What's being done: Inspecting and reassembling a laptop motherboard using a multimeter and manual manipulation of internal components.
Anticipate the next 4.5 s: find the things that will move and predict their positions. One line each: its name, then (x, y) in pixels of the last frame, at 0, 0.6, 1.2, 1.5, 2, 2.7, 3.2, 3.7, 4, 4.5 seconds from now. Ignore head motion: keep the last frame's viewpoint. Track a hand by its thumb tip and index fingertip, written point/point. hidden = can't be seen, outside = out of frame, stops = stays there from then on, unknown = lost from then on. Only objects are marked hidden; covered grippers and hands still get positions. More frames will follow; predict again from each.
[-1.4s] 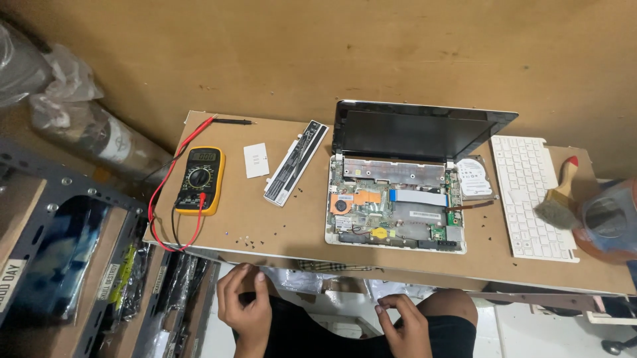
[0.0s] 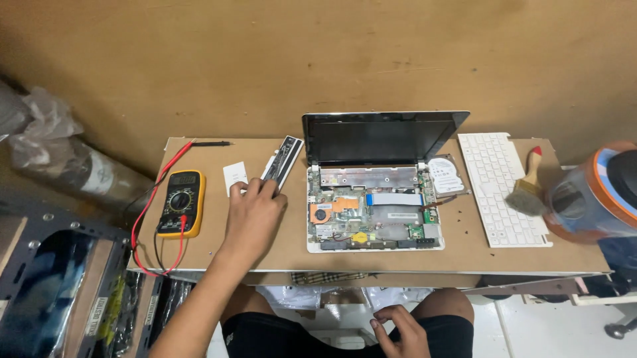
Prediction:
left hand: (267, 206)/(276, 204) (286, 210)/(282, 209) (299, 297)/(304, 302) (314, 299)/(313, 298) (343, 317)/(341, 315) (331, 302)/(330, 297) (289, 279)/(288, 273) (271, 254)/(270, 250) (246, 244)/(252, 238) (250, 230)/(251, 229)
right hand: (374, 319)/(376, 318) (387, 314)/(389, 315) (482, 274)/(485, 273) (391, 309)/(392, 308) (368, 318)/(369, 319) (400, 311)/(401, 308) (423, 304)/(425, 304) (410, 319)/(411, 318) (390, 321)/(392, 320) (384, 329)/(387, 329)

